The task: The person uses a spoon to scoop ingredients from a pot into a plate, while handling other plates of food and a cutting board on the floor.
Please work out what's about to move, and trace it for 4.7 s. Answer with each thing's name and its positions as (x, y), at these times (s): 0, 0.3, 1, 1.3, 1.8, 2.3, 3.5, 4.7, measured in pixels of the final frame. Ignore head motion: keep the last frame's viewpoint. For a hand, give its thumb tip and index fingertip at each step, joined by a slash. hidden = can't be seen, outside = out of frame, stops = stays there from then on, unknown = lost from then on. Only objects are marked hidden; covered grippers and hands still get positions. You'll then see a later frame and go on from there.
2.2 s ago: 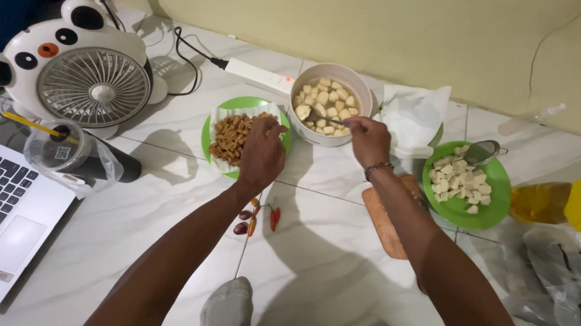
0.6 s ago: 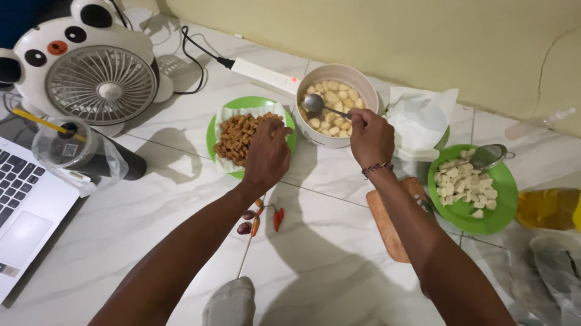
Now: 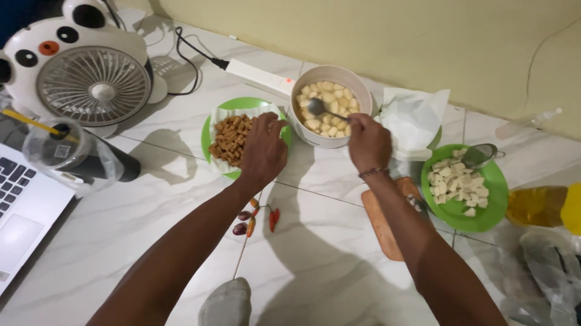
metal spoon: (325, 110) (351, 102) (342, 67) (362, 87) (361, 91) (337, 85) (363, 85) (359, 92)
left hand: (280, 143)/(285, 123) (299, 128)/(290, 86) (286, 103)/(259, 60) (303, 129)/(317, 94) (279, 131)/(285, 99) (279, 129)/(287, 100) (290, 127)/(289, 99) (285, 124)/(284, 99)
right hand: (355, 118)/(351, 117) (381, 115)/(376, 111) (365, 108)/(369, 87) (388, 117)/(382, 103) (381, 117)/(377, 100) (363, 107)/(355, 93) (385, 111)/(380, 97) (387, 108)/(379, 99)

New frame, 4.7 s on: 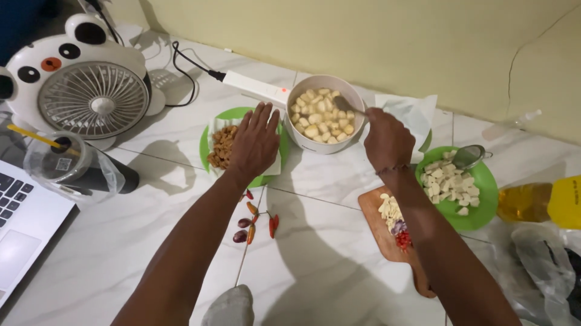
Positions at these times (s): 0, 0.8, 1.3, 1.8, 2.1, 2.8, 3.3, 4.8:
metal spoon: (349, 107) (336, 110) (333, 117) (357, 107) (348, 113) (335, 122) (328, 126) (334, 120)
left hand: (277, 137)/(276, 113) (278, 140)/(278, 114) (278, 141)/(278, 116) (280, 142)/(283, 117) (281, 141)/(284, 115) (279, 139)/(282, 115) (280, 138)/(285, 114) (284, 142)/(287, 119)
right hand: (376, 123)/(368, 113) (366, 123)/(357, 113) (359, 128)/(351, 120) (378, 122)/(372, 114) (372, 125)/(367, 117) (365, 137)/(356, 129) (359, 141)/(348, 129) (360, 123)/(351, 124)

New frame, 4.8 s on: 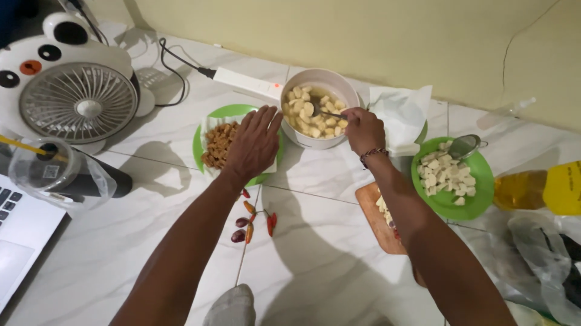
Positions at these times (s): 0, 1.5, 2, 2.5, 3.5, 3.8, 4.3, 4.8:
metal spoon: (326, 112) (333, 107) (352, 96) (334, 114) (307, 128) (322, 116) (345, 89) (338, 89)
left hand: (276, 136)/(278, 113) (281, 139)/(287, 114) (281, 130)/(284, 107) (284, 125)/(284, 103) (284, 125)/(286, 103) (284, 126)/(286, 103) (286, 133)/(286, 107) (295, 148)/(305, 125)
right hand: (352, 115)/(343, 116) (365, 123)/(353, 110) (375, 117)/(369, 104) (360, 117)/(355, 118) (337, 142)/(329, 133) (351, 137)/(341, 122) (373, 113)/(364, 97) (364, 108)/(356, 93)

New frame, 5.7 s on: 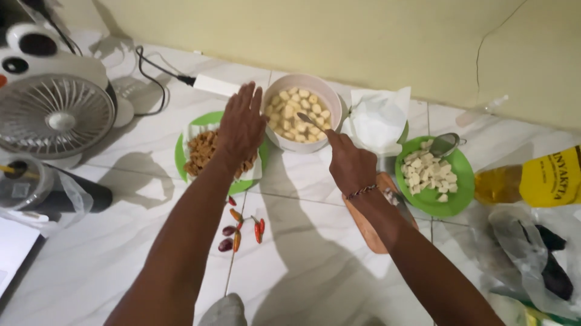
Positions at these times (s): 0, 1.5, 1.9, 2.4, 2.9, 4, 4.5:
metal spoon: (310, 121) (323, 114) (309, 117) (291, 124) (301, 124) (309, 107) (314, 111)
left hand: (266, 117)/(258, 91) (272, 135)/(266, 111) (263, 127)/(256, 104) (260, 128)/(254, 105) (265, 128)/(260, 107) stops
right hand: (340, 150)/(330, 132) (347, 118)/(342, 119) (334, 121)/(326, 122) (323, 136)/(316, 129) (329, 143)/(318, 128) (341, 121)/(328, 110) (341, 118)/(334, 113)

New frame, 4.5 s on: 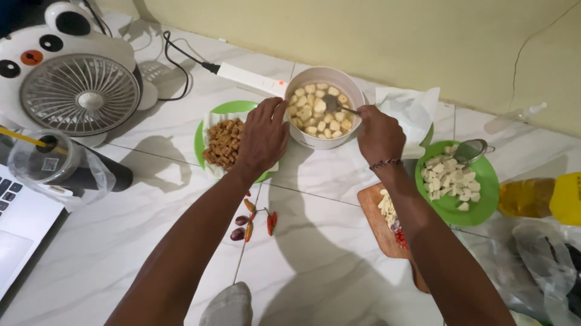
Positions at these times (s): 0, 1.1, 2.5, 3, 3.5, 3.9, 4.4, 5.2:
metal spoon: (340, 107) (329, 110) (310, 117) (329, 113) (340, 107) (356, 87) (330, 90) (327, 127)
right hand: (368, 116)/(361, 111) (355, 129)/(347, 118) (337, 132)/(330, 123) (352, 132)/(346, 122) (364, 131)/(358, 113) (378, 112)/(372, 97) (358, 94)/(349, 91) (369, 133)/(349, 125)

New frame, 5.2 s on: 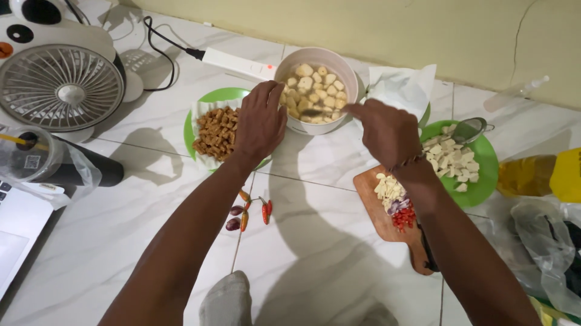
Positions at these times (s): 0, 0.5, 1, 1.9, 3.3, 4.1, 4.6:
metal spoon: (322, 112) (318, 108) (347, 75) (329, 108) (339, 74) (313, 86) (298, 103)
right hand: (366, 117)/(344, 109) (353, 129)/(337, 114) (363, 98)/(352, 79) (356, 108)/(345, 110) (364, 82)/(359, 80) (347, 88)/(338, 90) (329, 112)/(320, 107)

